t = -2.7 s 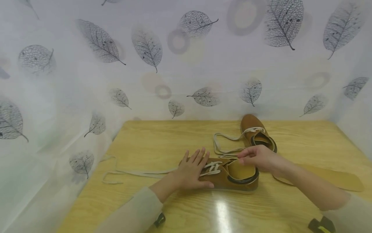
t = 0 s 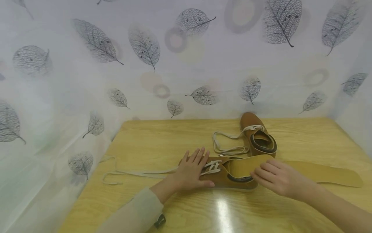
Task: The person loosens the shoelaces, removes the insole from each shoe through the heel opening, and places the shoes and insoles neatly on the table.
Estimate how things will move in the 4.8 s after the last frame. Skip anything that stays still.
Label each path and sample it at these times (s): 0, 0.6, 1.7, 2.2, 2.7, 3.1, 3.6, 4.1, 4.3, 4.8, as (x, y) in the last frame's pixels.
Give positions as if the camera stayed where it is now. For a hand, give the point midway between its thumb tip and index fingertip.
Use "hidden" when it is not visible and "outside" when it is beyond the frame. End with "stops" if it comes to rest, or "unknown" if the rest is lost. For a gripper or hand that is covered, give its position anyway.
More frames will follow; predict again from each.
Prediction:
tan insole: (249, 166) (254, 166) (255, 165) (258, 164) (262, 161) (266, 162) (274, 162) (275, 160) (278, 162) (296, 167)
right hand: (256, 173) (267, 172) (261, 172) (272, 168) (255, 169) (260, 170) (269, 169) (256, 173) (259, 172) (285, 174)

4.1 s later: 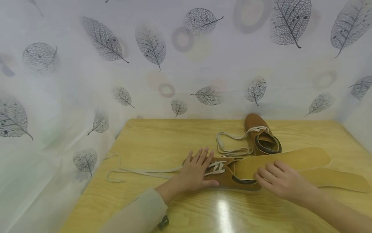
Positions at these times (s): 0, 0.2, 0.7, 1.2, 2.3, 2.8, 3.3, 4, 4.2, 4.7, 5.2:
tan insole: (281, 162) (287, 164) (308, 172) (332, 178) (347, 204) (350, 209) stops
right hand: (261, 174) (264, 174) (291, 176) (315, 188) (332, 214) (321, 214) (310, 189) (285, 176) (276, 173) (265, 168) (253, 161)

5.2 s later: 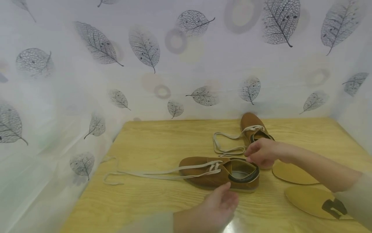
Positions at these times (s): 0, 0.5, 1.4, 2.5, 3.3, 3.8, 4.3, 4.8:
brown lace-up shoe: (221, 173) (221, 173) (217, 172) (217, 165) (219, 161) (217, 159) (216, 152) (217, 146)
left hand: (233, 188) (239, 184) (239, 182) (213, 173) (212, 168) (209, 163) (207, 156) (208, 148)
right hand: (247, 160) (240, 161) (237, 167) (235, 170) (230, 166) (227, 162) (225, 156) (227, 149)

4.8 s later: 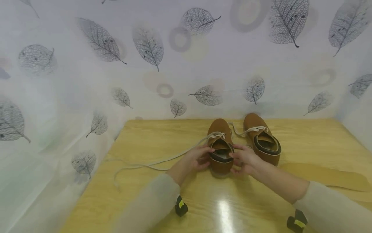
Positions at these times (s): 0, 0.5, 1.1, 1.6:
brown lace-up shoe: (220, 147) (225, 143) stops
left hand: (211, 148) (216, 144) (219, 142) (219, 147)
right hand: (230, 150) (237, 146) (238, 142) (239, 138)

